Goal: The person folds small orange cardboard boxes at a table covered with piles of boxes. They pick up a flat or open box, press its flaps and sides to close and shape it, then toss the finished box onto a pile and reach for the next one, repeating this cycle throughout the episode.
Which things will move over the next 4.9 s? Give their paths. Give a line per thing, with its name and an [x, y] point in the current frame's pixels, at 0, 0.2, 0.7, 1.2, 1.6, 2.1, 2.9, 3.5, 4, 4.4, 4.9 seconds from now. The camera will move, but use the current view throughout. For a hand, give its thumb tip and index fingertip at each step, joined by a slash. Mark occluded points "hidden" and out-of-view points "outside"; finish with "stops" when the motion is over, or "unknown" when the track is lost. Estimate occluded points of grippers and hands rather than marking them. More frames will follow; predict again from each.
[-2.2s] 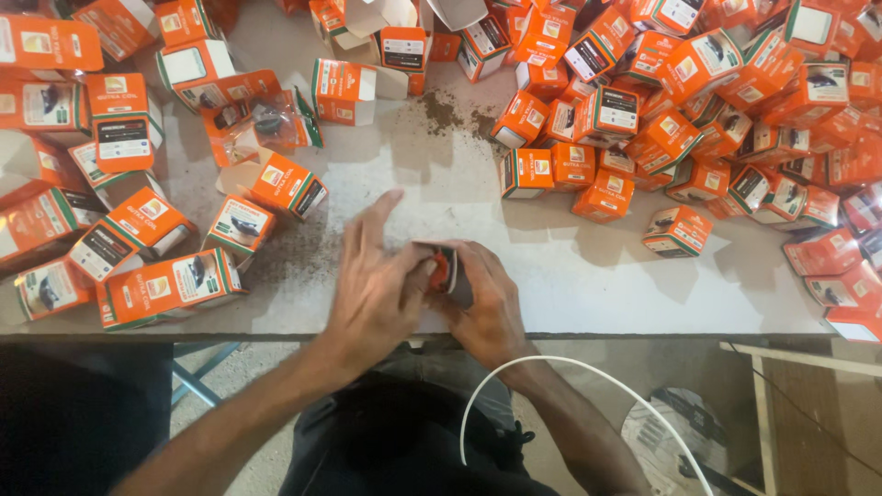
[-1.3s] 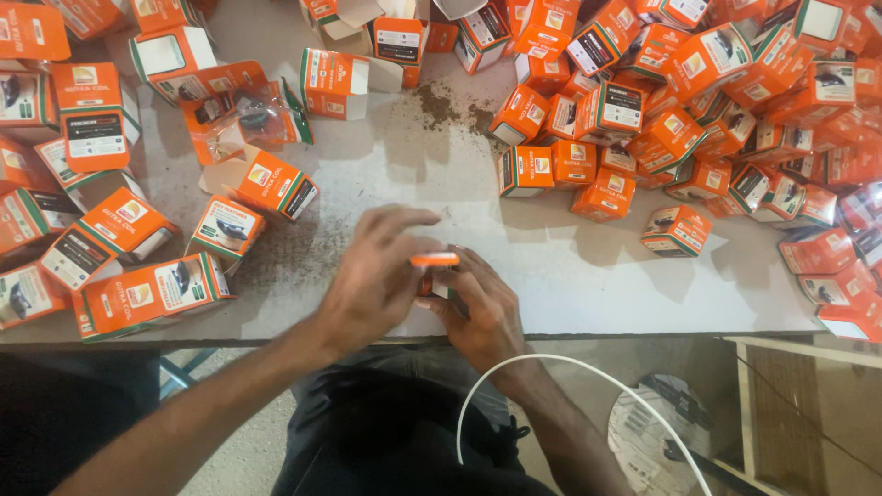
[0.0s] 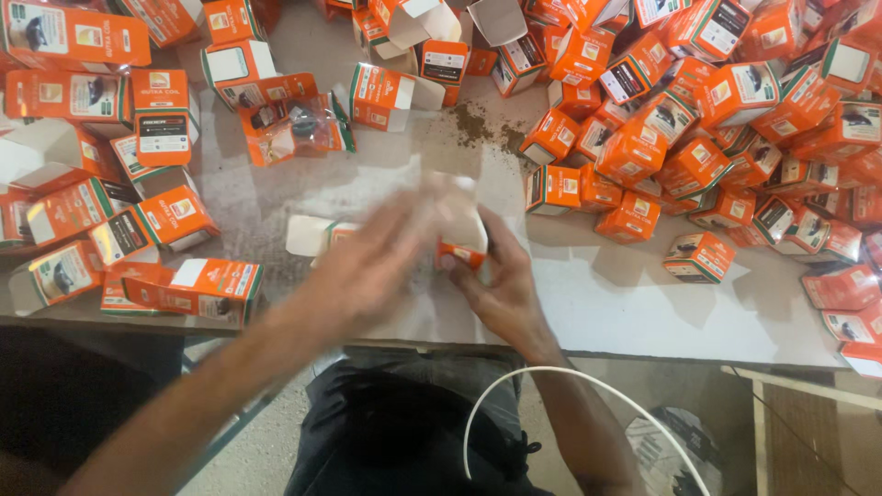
small orange cardboard box: [460, 231] [463, 258] [489, 269] [477, 266] [473, 261] [467, 257] [472, 265] [468, 255] hidden hidden hidden
orange and green plastic packet: [296, 128] [314, 126] [452, 280] [479, 274] [470, 265] [465, 260] hidden hidden hidden hidden hidden
small orange cardboard box: [383, 98] [383, 98] [383, 98] [383, 98] [383, 98] [383, 98] [383, 98] [383, 98] [484, 213] [468, 232] [465, 244]
small orange cardboard box: [331, 241] [321, 205] [309, 292] [309, 292] [309, 292] [309, 292] [309, 292] [309, 292] [247, 212] [237, 180] [229, 151]
left hand: [402, 243]/[418, 200] [318, 155]/[319, 99] [412, 292]/[412, 261] [468, 281]/[466, 257] [471, 255]/[462, 236] [444, 249]/[465, 239] [466, 283]/[467, 263] [435, 261]/[445, 232] [437, 232]/[456, 179] unknown
right hand: [438, 267]/[458, 205] [453, 282]/[466, 225] [454, 289]/[480, 244] [462, 291]/[478, 243] [462, 290]/[498, 240] [470, 287]/[476, 243] [468, 287]/[495, 265] [486, 262]/[498, 223] [452, 244]/[477, 193] [446, 251]/[471, 205] [453, 272]/[480, 225]

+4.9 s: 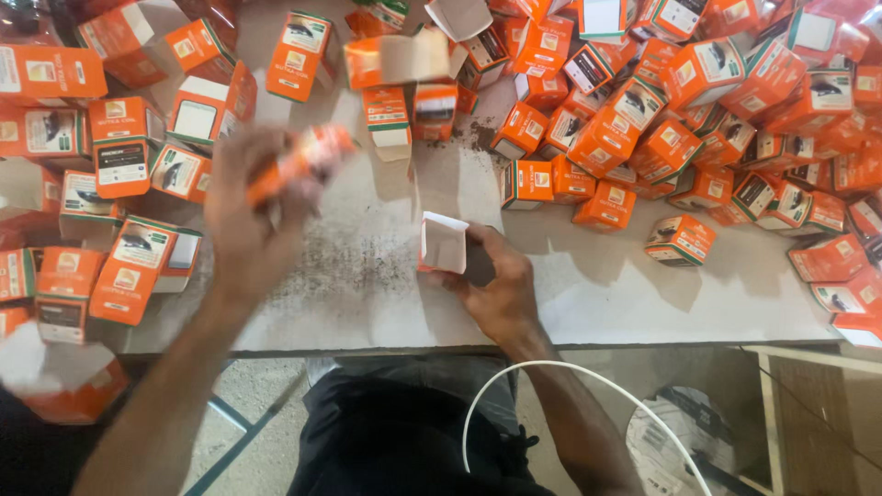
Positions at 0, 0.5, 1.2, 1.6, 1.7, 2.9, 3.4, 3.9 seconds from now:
small orange cardboard box: [445, 245] [456, 262] [452, 255] [438, 246] [440, 247] [546, 157] [570, 100] [570, 100]
orange and green plastic packet: [303, 163] [445, 257] [453, 255] hidden hidden hidden hidden hidden
small orange cardboard box: [387, 121] [387, 121] [387, 121] [387, 121] [387, 121] [387, 121] [459, 208] [442, 243]
orange and green plastic packet: hidden hidden hidden hidden hidden hidden [381, 9] [350, 89]
left hand: [315, 187]/[296, 148] [409, 285]/[413, 255] [440, 259]/[427, 220] [433, 239]/[429, 232] [429, 242]/[425, 232] [394, 194]/[377, 138] [390, 99]/[400, 106] [367, 83]/[358, 74]
right hand: [435, 274]/[459, 225] [439, 285]/[451, 236] [436, 281]/[454, 237] [439, 278]/[453, 231] [440, 277]/[444, 235] [498, 200]/[574, 162] [446, 239]/[478, 183] [442, 270]/[456, 221]

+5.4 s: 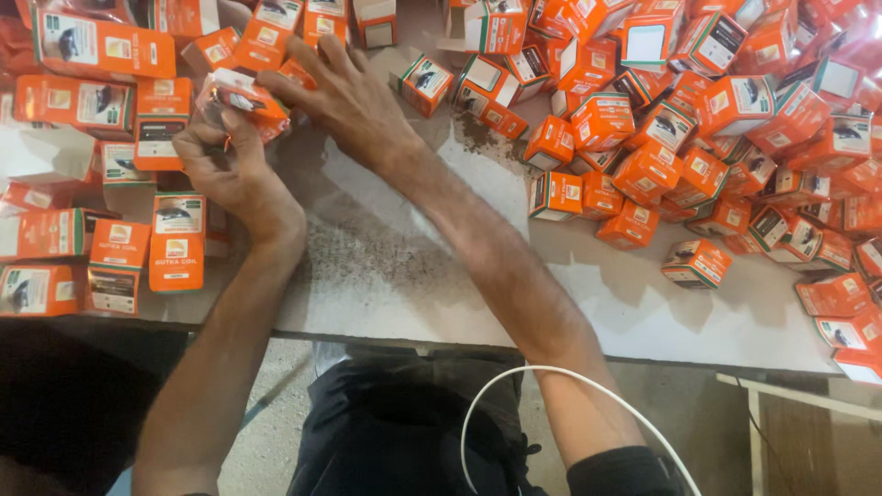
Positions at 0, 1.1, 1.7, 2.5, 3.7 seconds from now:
small orange cardboard box: [245, 110] [444, 254] stops
orange and green plastic packet: [234, 96] hidden [448, 252] hidden hidden
left hand: [230, 113]/[223, 137] [432, 271]/[445, 244] [455, 267]/[446, 232] [434, 238]/[444, 237] [434, 280]/[459, 255]
right hand: [315, 111]/[263, 69] [443, 282]/[456, 231] [451, 280]/[472, 210] [457, 282]/[456, 242] [455, 268]/[461, 236]

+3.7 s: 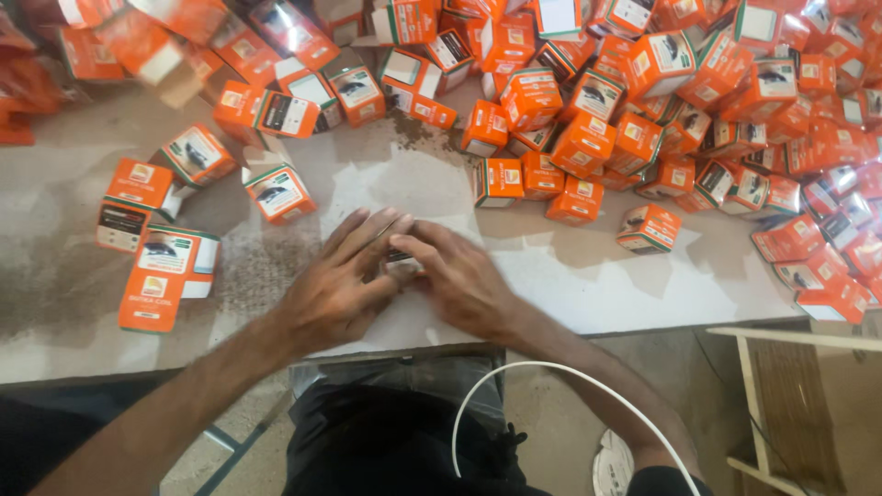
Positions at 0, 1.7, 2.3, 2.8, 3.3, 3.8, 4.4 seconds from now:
small orange cardboard box: hidden [393, 223] [398, 200] [301, 152] [385, 151] [390, 196] [417, 261]
orange and green plastic packet: hidden hidden hidden hidden hidden [331, 28] [416, 257]
right hand: [412, 269]/[408, 236] [405, 262]/[421, 200] [403, 244]/[422, 178] [319, 194]/[314, 134] [391, 186]/[406, 130] [400, 235]/[416, 177] [430, 291]/[428, 237]

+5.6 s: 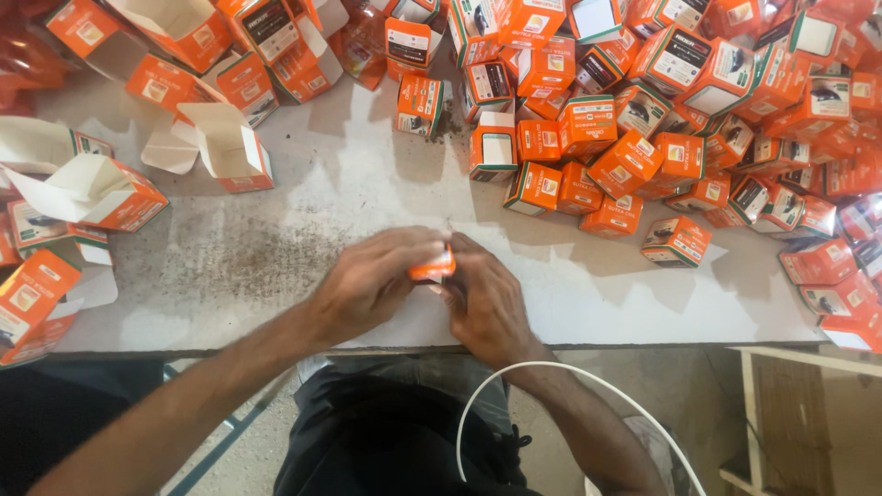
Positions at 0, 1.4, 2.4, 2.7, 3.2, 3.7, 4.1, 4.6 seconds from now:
small orange cardboard box: [232, 149] [434, 230] [435, 244] [423, 251] [419, 250] [422, 250] [424, 259] [428, 255]
orange and green plastic packet: [361, 48] hidden [436, 244] [419, 256] [412, 249] [424, 254] hidden hidden
left hand: [416, 274]/[432, 247] [392, 64]/[369, 1] [436, 302]/[420, 248] [430, 286]/[406, 248] [424, 253]/[411, 230] [424, 251]/[414, 247] [417, 292]/[425, 252] [423, 285]/[419, 263]
right hand: [439, 287]/[450, 253] [424, 253]/[449, 200] [430, 286]/[440, 236] [435, 274]/[443, 228] [417, 280]/[437, 233] [424, 276]/[450, 241] [434, 278]/[448, 246] [425, 275]/[456, 247]

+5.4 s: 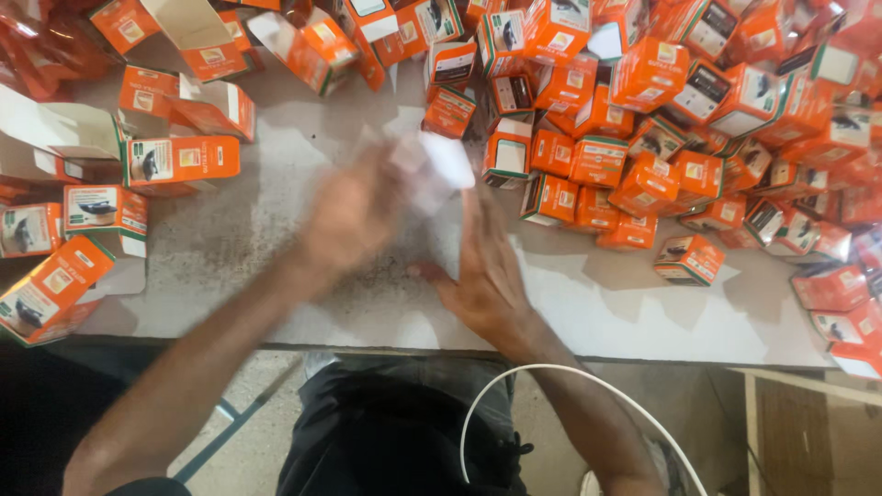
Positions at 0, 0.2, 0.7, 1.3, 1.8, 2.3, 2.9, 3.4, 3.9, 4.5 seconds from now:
small orange cardboard box: [433, 168] [473, 217] [461, 242] [458, 263] [451, 255] [440, 247] [447, 256] [444, 256] [600, 118] hidden
orange and green plastic packet: hidden hidden hidden [442, 296] [454, 257] hidden hidden hidden hidden hidden
small orange cardboard box: hidden hidden hidden [323, 167] [323, 167] [323, 167] [323, 167] [323, 167] [314, 157] [439, 225]
left hand: [409, 183]/[399, 151] [392, 168]/[385, 158] [333, 105]/[353, 60] [434, 303]/[429, 303] [442, 264]/[448, 242] [437, 242]/[431, 234] [426, 259]/[448, 234] [437, 293]/[429, 272] [282, 200]/[343, 141] [407, 10]/outside
right hand: [429, 266]/[473, 187] [441, 247]/[481, 190] [449, 272]/[471, 214] [447, 292]/[455, 243] [442, 291]/[458, 236] [441, 283]/[455, 236] [440, 279]/[461, 245] [448, 278]/[470, 242] [514, 190]/[595, 150] [438, 264]/[476, 207]

